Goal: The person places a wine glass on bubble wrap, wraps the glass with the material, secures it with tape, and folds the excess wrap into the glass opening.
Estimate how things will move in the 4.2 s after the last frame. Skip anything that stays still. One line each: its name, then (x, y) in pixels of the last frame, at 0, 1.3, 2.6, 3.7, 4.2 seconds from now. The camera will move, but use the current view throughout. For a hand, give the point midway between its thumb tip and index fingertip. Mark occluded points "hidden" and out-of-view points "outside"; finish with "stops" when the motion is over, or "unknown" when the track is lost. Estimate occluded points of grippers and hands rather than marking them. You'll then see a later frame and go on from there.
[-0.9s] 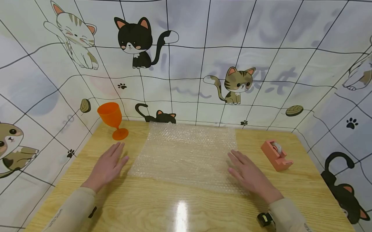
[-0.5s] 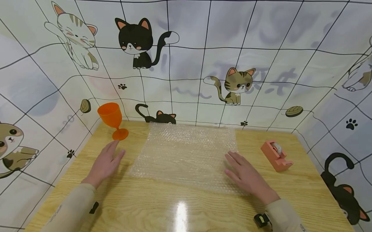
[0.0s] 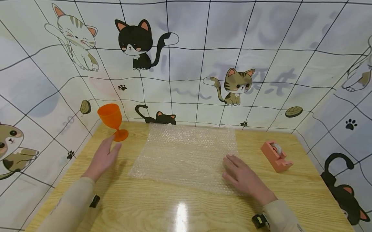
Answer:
left hand: (119, 139) (111, 125) (113, 116) (117, 117) (119, 119)

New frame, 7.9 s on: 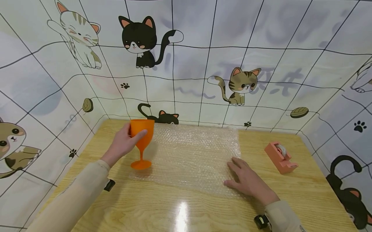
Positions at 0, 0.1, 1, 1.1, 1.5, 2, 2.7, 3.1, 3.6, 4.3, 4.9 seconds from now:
orange plastic wine glass: (142, 142) (142, 143) (146, 149) (146, 149) (146, 149) (147, 150) (147, 154) stops
left hand: (143, 130) (143, 130) (148, 136) (149, 136) (150, 137) (151, 138) (151, 142) stops

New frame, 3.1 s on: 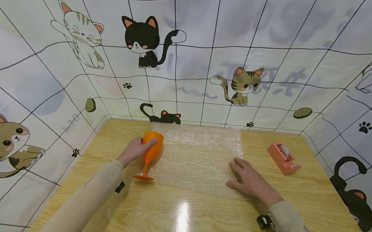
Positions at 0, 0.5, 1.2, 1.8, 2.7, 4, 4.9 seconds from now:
orange plastic wine glass: (149, 155) (150, 155) (151, 155) (151, 156) (152, 155) (152, 155) (157, 156)
right hand: (231, 173) (231, 173) (223, 172) (195, 168) (166, 162) (163, 161) (169, 152)

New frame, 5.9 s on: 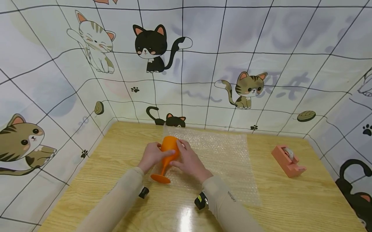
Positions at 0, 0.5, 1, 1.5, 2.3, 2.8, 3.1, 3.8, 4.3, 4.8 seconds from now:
orange plastic wine glass: (167, 158) (171, 158) (172, 158) (173, 160) (176, 161) (179, 161) (178, 161) (176, 160) (177, 160) (180, 161)
right hand: (175, 151) (177, 151) (178, 153) (179, 156) (182, 155) (185, 156) (184, 154) (181, 153) (182, 152) (186, 153)

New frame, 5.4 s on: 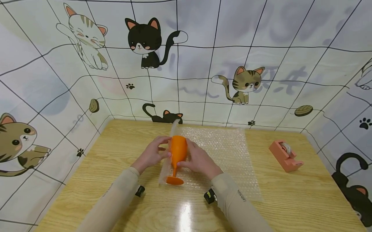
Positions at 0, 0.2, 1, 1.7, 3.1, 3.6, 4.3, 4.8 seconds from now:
orange plastic wine glass: (177, 158) (178, 158) (182, 158) (185, 159) (183, 160) (184, 160) (188, 161) (188, 161)
left hand: (174, 146) (174, 146) (180, 146) (186, 147) (185, 146) (188, 147) (194, 148) (195, 148)
right hand: (183, 151) (183, 151) (189, 151) (192, 147) (191, 151) (192, 151) (198, 146) (198, 146)

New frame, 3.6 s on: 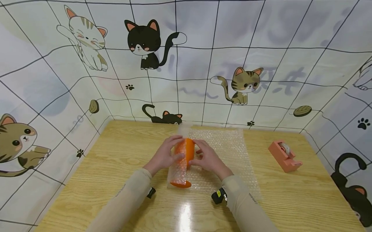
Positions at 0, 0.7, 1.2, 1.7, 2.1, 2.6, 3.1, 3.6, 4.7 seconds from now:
orange plastic wine glass: (184, 160) (187, 161) (188, 161) (188, 161) (190, 161) (191, 161) (192, 162) (193, 162) (198, 163)
left hand: (187, 147) (193, 148) (195, 148) (187, 146) (190, 148) (193, 148) (194, 148) (197, 149) (203, 149)
right hand: (192, 151) (197, 146) (197, 147) (198, 147) (200, 148) (202, 148) (203, 149) (206, 149) (209, 151)

